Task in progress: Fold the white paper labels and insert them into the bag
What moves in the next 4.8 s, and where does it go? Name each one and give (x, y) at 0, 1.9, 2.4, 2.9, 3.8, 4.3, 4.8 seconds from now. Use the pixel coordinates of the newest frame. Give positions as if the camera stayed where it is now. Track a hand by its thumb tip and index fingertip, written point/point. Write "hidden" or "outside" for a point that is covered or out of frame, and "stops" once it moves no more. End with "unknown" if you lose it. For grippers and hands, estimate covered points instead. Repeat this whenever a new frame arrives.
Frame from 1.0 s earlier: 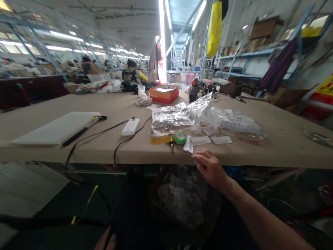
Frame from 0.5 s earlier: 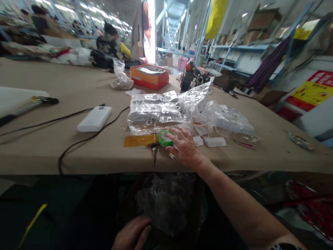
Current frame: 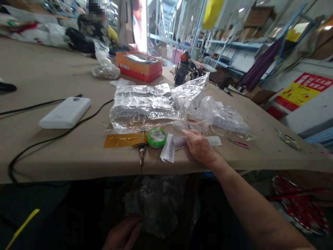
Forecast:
set of white printed labels: hidden hidden hidden hidden (173, 159) (167, 178) (167, 190)
right hand: (188, 138)/(182, 131) (209, 136)/(205, 129) (211, 140)/(208, 130) (214, 144)/(211, 134) (176, 164)/(171, 164) (175, 196)/(170, 199) (187, 166)/(183, 158)

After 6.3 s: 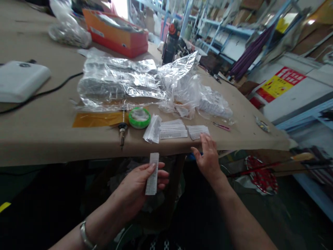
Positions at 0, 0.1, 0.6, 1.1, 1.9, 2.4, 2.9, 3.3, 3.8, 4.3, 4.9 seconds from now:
set of white printed labels: (152, 174) (154, 175) (154, 177) (150, 177) (151, 184) (145, 195) (147, 202) (141, 199) (137, 198) (128, 190) (119, 174)
left hand: (159, 167)/(162, 167) (159, 168)/(163, 168) (160, 168)/(165, 169) (153, 169)/(158, 167) (157, 171)/(163, 179) (155, 182)/(159, 189) (158, 189)/(160, 197) (151, 186)/(152, 196) (146, 181)/(149, 190) (137, 176)/(141, 184) (117, 162)/(123, 163)
right hand: (191, 150)/(195, 136) (195, 147)/(197, 135) (205, 145)/(203, 142) (156, 185)/(148, 185) (159, 168)/(159, 162) (151, 178)/(146, 170) (154, 190)/(145, 180) (147, 184)/(142, 170) (147, 177)/(145, 165) (136, 170)/(138, 173) (124, 158)/(124, 162)

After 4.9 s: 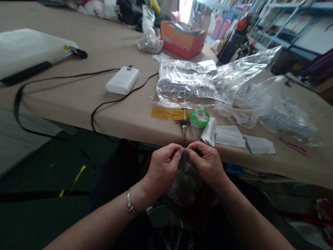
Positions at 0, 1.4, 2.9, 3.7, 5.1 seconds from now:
set of white printed labels: (183, 162) (181, 155) hidden hidden hidden
set of white printed labels: hidden hidden (206, 166) (207, 173) (205, 177)
left hand: (182, 152)/(185, 154) (179, 154)/(182, 157) (215, 158)/(217, 161) (211, 163)/(217, 165) (211, 168)/(215, 170)
right hand: (188, 150)/(186, 154) (193, 155)/(190, 151) (214, 181)/(209, 178) (229, 165)/(224, 164) (259, 167)/(257, 162)

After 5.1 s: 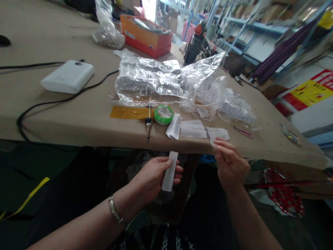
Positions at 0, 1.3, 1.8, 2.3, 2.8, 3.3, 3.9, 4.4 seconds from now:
set of white printed labels: (170, 172) (168, 179) (163, 176) (161, 177) (153, 176) (145, 163) (146, 151) (147, 150)
left hand: (176, 162)/(179, 163) (175, 166)/(179, 172) (171, 164)/(174, 170) (168, 163)/(172, 168) (161, 160)/(165, 167) (150, 155)/(154, 163) (145, 148)/(148, 149) (144, 146)/(149, 148)
right hand: (212, 154)/(210, 150) (173, 167)/(167, 159) (172, 164)/(170, 150) (168, 164)/(165, 152) (161, 158)/(162, 160) (149, 152)/(151, 155) (150, 147)/(151, 150) (150, 146)/(150, 149)

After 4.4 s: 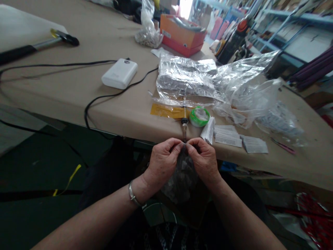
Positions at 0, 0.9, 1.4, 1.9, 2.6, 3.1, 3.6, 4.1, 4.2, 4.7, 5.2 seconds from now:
set of white printed labels: hidden hidden (211, 154) (201, 167) (208, 172) (205, 172) (202, 174) (197, 171) (197, 171) (196, 173) (200, 183)
left hand: (183, 145)/(186, 148) (178, 158)/(180, 155) (209, 153)/(214, 157) (210, 158)/(212, 160) (216, 162)/(223, 164) (212, 165)/(214, 166) (210, 165)/(212, 167) (203, 164)/(207, 164) (203, 164)/(207, 164) (201, 163)/(207, 166) (209, 174)/(211, 181)
right hand: (187, 146)/(187, 148) (208, 149)/(210, 136) (215, 169)/(210, 166) (224, 151)/(222, 142) (212, 178)/(207, 180) (245, 158)/(254, 146) (267, 161)/(265, 155) (200, 181)/(193, 179) (199, 181)/(193, 179) (205, 182)/(204, 172) (210, 177)/(200, 167)

